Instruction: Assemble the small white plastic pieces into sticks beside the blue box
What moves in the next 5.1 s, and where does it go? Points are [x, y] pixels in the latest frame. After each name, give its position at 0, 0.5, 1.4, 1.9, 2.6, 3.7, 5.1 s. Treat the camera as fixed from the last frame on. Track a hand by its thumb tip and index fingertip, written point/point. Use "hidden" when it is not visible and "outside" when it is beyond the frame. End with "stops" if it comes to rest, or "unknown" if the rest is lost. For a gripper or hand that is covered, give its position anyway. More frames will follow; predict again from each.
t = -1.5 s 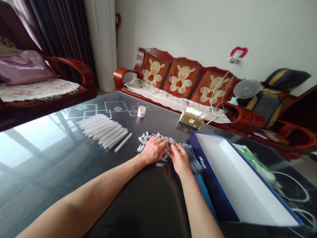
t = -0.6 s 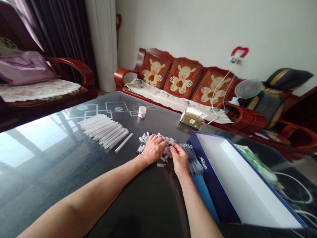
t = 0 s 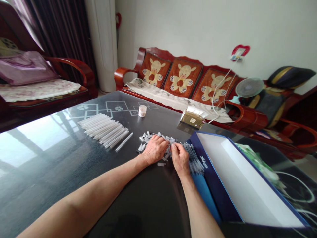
right hand: [172, 145]/[171, 145] [175, 145]/[173, 145] [175, 146]/[172, 149] [177, 144]/[173, 150] [175, 146]/[173, 148] [176, 145]/[172, 148] [175, 144]/[173, 152]

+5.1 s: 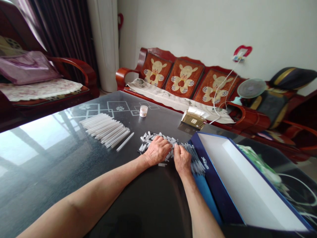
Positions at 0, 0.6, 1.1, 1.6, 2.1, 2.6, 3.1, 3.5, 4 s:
translucent white pen barrel: [172, 145] [172, 145] [158, 129] [160, 131] [169, 140] [171, 143] [170, 144] stops
short white pen cap: [162, 165] [162, 165] [162, 165] [162, 165] [178, 141] [179, 143] [177, 144] [175, 146] [174, 147]
left hand: [171, 149]/[171, 148] [171, 148]/[174, 143] [164, 134]/[165, 134] [159, 133]/[162, 129] [167, 144]/[170, 138] [169, 148]/[171, 144] [170, 148]/[169, 146] [169, 148]/[166, 149] [169, 147]/[166, 150]
right hand: [176, 145]/[174, 153] [177, 144]/[173, 148] [171, 145]/[168, 147] [163, 165]/[161, 163] [178, 144]/[178, 140] [179, 145]/[181, 142] [177, 145]/[177, 141] [176, 146]/[176, 145] [175, 144]/[175, 145]

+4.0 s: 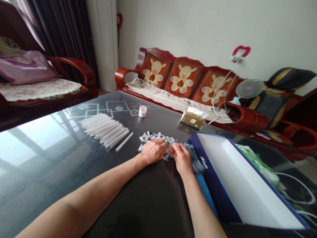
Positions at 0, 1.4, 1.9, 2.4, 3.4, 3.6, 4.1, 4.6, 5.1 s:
translucent white pen barrel: [169, 145] [180, 134] [209, 153] hidden hidden hidden hidden hidden hidden
short white pen cap: [173, 147] [193, 141] hidden hidden hidden hidden hidden hidden hidden
translucent white pen barrel: [124, 141] [124, 141] [124, 141] [124, 141] [134, 132] [139, 129] [145, 135] [150, 139] [157, 136]
left hand: [168, 147]/[165, 149] [164, 142]/[169, 133] [162, 142]/[168, 136] [164, 145]/[169, 140] [137, 136]/[137, 136] [135, 134]/[140, 131] [146, 137]/[146, 133] [147, 139]/[150, 136] [155, 137]/[157, 134]
right hand: [174, 144]/[174, 145] [191, 141]/[189, 139] [215, 158]/[213, 161] [213, 150]/[211, 151] [169, 159]/[165, 155] stops

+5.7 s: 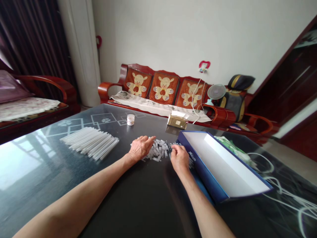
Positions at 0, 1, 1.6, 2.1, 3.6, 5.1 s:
thin pen refill: hidden [176, 147] [172, 136] [165, 139] hidden hidden
short white pen cap: hidden hidden hidden hidden [155, 158] [158, 142]
left hand: [153, 143]/[155, 138] [153, 144]/[155, 140] [154, 143]/[154, 141] [155, 144]/[155, 143] [150, 143]/[155, 136] [155, 145]/[155, 146]
right hand: [174, 151]/[171, 148] [180, 149]/[179, 148] [169, 137]/[168, 135] [166, 138]/[164, 139] [157, 156]/[156, 157] [160, 143]/[162, 141]

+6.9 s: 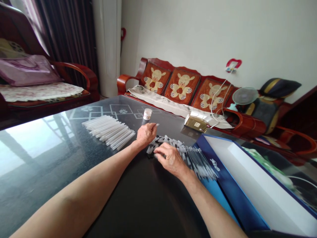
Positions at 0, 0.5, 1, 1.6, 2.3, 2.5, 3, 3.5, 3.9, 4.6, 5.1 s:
translucent white pen barrel: [156, 126] [155, 125] [178, 143] [177, 146] [178, 148] stops
small pen tip piece: hidden [146, 151] [184, 146] [182, 148] stops
left hand: [156, 126]/[156, 128] [156, 125]/[157, 126] [176, 146]/[178, 143] [176, 149]/[180, 145] [176, 149]/[176, 148] [178, 151]/[176, 150] [178, 151]/[176, 150] [177, 152]/[176, 151] stops
right hand: [159, 153]/[155, 153] [147, 151]/[146, 152] [186, 148]/[187, 146] [184, 149]/[185, 146] [182, 148]/[181, 148] [184, 148]/[181, 151] [183, 150]/[181, 152] [184, 150]/[181, 151] [185, 150]/[182, 151] [183, 150]/[181, 152] [184, 150]/[181, 155]

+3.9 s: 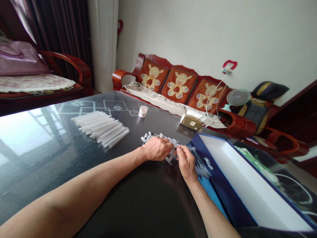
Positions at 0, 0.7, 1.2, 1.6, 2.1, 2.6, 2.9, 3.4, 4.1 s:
translucent white pen barrel: [174, 147] [174, 147] [174, 147] [173, 146] [171, 132] [166, 130] [167, 137] [173, 141] [173, 141]
short white pen cap: hidden hidden hidden hidden hidden [166, 158] [171, 151] [177, 144] [179, 143]
left hand: [172, 150]/[170, 149] [171, 151]/[170, 150] [172, 151]/[169, 150] [172, 150]/[171, 149] [172, 130]/[172, 135] [165, 133]/[168, 128] [169, 139]/[169, 137] [172, 145]/[173, 141] [171, 147]/[173, 144]
right hand: [179, 148]/[176, 150] [177, 148]/[175, 150] [178, 148]/[175, 153] [177, 147]/[174, 152] [174, 147]/[170, 148] [167, 157]/[168, 159] [171, 153]/[172, 153] [177, 147]/[177, 143] [182, 144]/[184, 142]

